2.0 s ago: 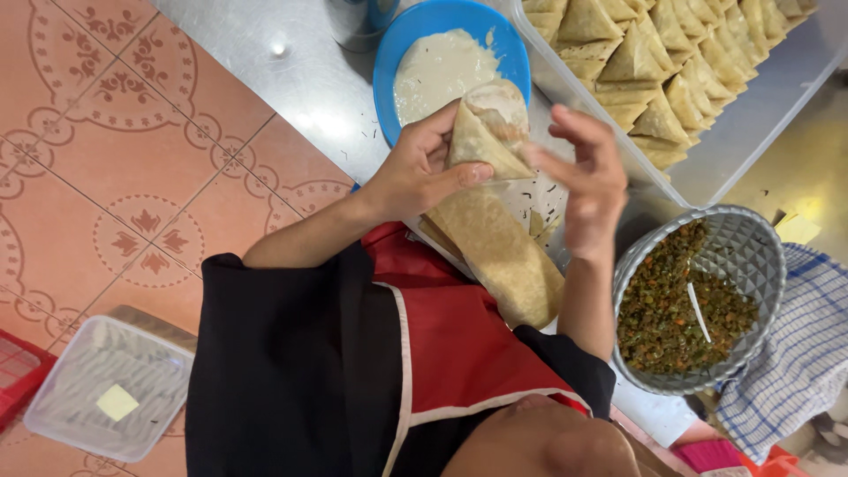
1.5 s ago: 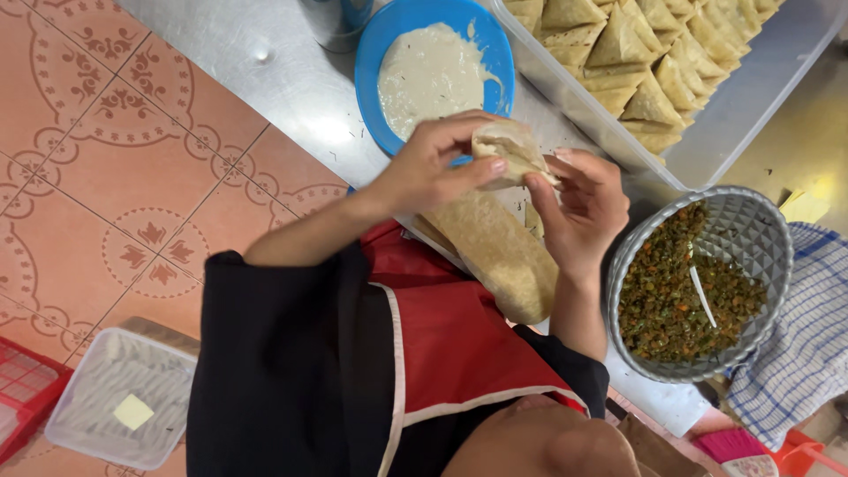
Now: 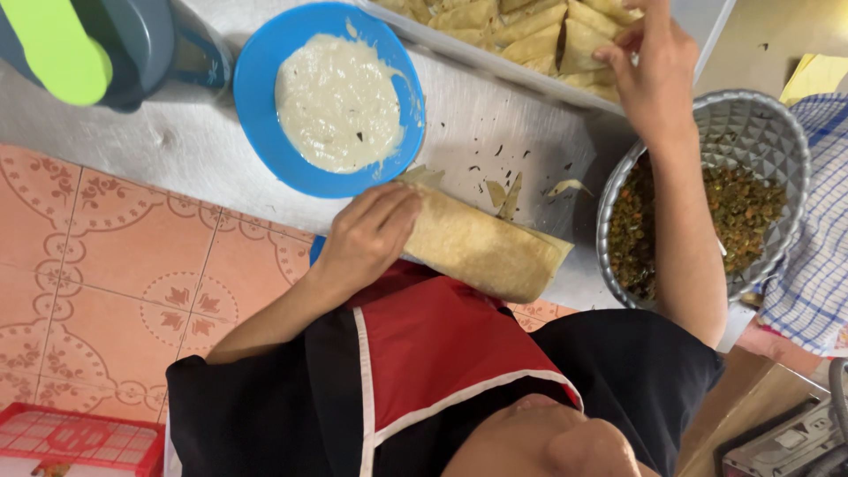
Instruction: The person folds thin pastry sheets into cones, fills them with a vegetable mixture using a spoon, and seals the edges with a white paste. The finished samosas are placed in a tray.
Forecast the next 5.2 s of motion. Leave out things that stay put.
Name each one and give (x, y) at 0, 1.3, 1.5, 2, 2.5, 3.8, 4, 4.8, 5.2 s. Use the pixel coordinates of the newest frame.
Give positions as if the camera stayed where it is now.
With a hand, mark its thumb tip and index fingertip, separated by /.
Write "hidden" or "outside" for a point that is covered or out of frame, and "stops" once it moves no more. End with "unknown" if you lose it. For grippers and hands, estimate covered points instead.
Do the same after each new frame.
folded triangular samosa: (590, 46) (575, 60) stops
thin pastry sheet folded into a samosa: (480, 244) (505, 218) (518, 225) (548, 197) (514, 262) (544, 238) (546, 243) (521, 254) (518, 254)
left hand: (409, 212)/(416, 196) (494, 215)/(506, 188) (512, 221)/(525, 204) (508, 220)/(524, 168) (509, 231)/(522, 215) (514, 267)/(550, 234) (494, 254)/(550, 230) (495, 252)/(513, 240) (478, 253)/(502, 238)
right hand: (599, 45)/(628, 14) (538, 216)/(601, 193) (541, 197)/(602, 185) (563, 193)/(643, 177) (517, 303)/(580, 292) (534, 238)/(604, 223) (555, 234)/(611, 231) (545, 223)/(587, 211) (558, 245)/(559, 224)

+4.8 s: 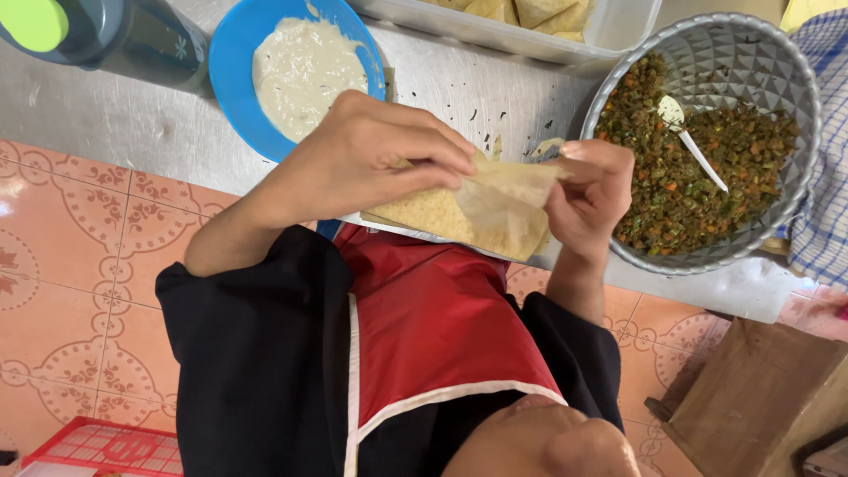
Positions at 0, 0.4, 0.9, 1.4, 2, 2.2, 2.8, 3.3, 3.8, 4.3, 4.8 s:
thin pastry sheet folded into a samosa: (506, 196) (506, 199) (524, 202) (517, 123) (551, 120) (589, 114) (704, 107) (718, 127) (722, 118) (666, 76) (687, 119)
white plastic spoon: (690, 143) (690, 143) (707, 137) (771, 130) (710, 154) (722, 156) (759, 183) (805, 159) (846, 168) (696, 164) (786, 152)
left hand: (456, 179)/(470, 163) (448, 189)/(467, 169) (494, 253)/(526, 222) (509, 186)/(543, 110) (547, 174)/(570, 150) (579, 166)/(592, 136) (659, 142)/(678, 108) (682, 171)/(699, 128) (681, 175)/(727, 116) (646, 134)/(673, 68) (648, 164)/(677, 119)
right hand: (543, 172)/(581, 150) (560, 194)/(553, 167) (714, 120)/(745, 86) (814, 133)/(798, 83) (743, 149)/(755, 148) (752, 157)/(768, 155) (790, 188)/(814, 187) (826, 192)/(831, 212) outside (734, 166)/(745, 177) (821, 211)/(841, 216)

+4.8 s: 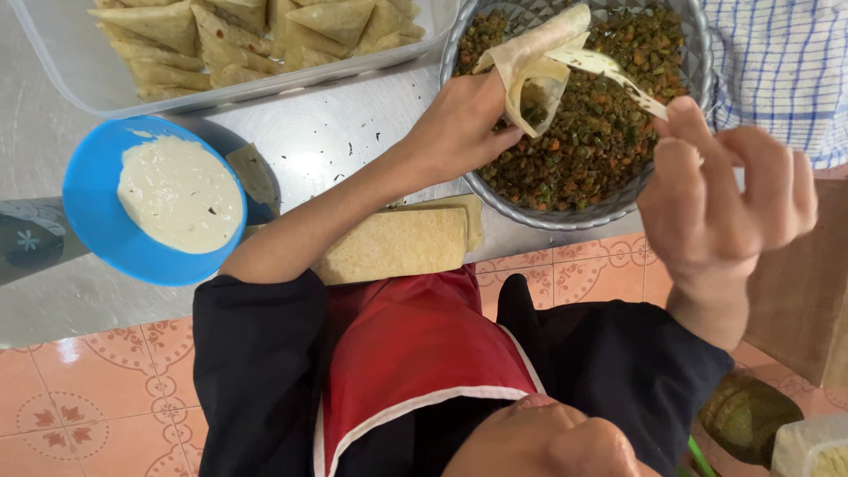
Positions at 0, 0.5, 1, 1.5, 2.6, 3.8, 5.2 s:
thin pastry sheet folded into a samosa: (533, 72) (541, 129) (498, 153) (479, 140) (402, 151) (318, 168) (230, 198)
white plastic spoon: (620, 80) outside stops
left hand: (520, 129)/(521, 77) (528, 186)/(548, 130) (474, 166)/(486, 145) (453, 180)/(466, 145) (413, 193)/(401, 152) (303, 210)/(285, 177) (229, 236)/(196, 178)
right hand: (674, 131)/(698, 126) (518, 198)/(535, 128) (479, 184)/(493, 146) (496, 150)/(490, 129) (423, 188)/(490, 117) (352, 185)/(365, 128) (308, 189)/(289, 183)

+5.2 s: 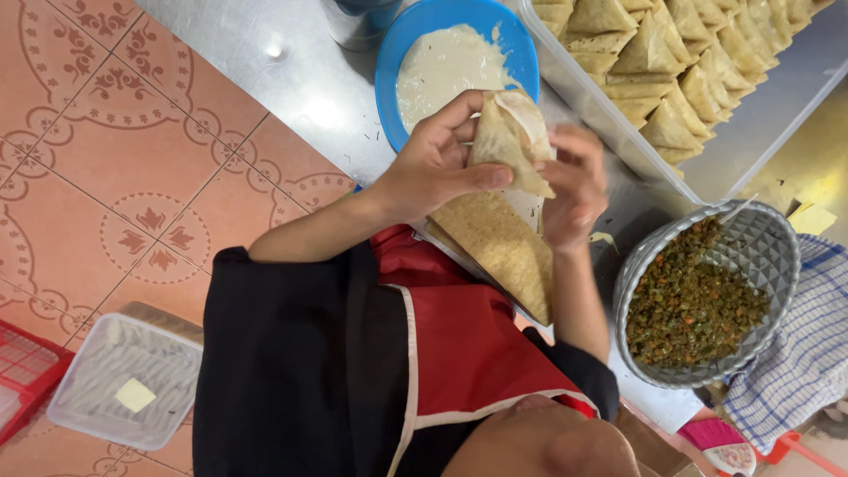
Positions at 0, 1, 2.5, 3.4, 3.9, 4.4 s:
thin pastry sheet folded into a samosa: (510, 143) (549, 169) (585, 231) (476, 153) (502, 146) (522, 155)
left hand: (506, 175)/(518, 109) (546, 201)/(563, 139) (566, 230)/(595, 205) (458, 153)/(477, 126) (484, 154)/(503, 119) (499, 169)/(520, 128)
right hand: (583, 209)/(530, 171) (576, 212)/(609, 196) (597, 239)/(647, 242) (476, 139)/(467, 102) (537, 207)/(488, 156) (524, 213)/(519, 157)

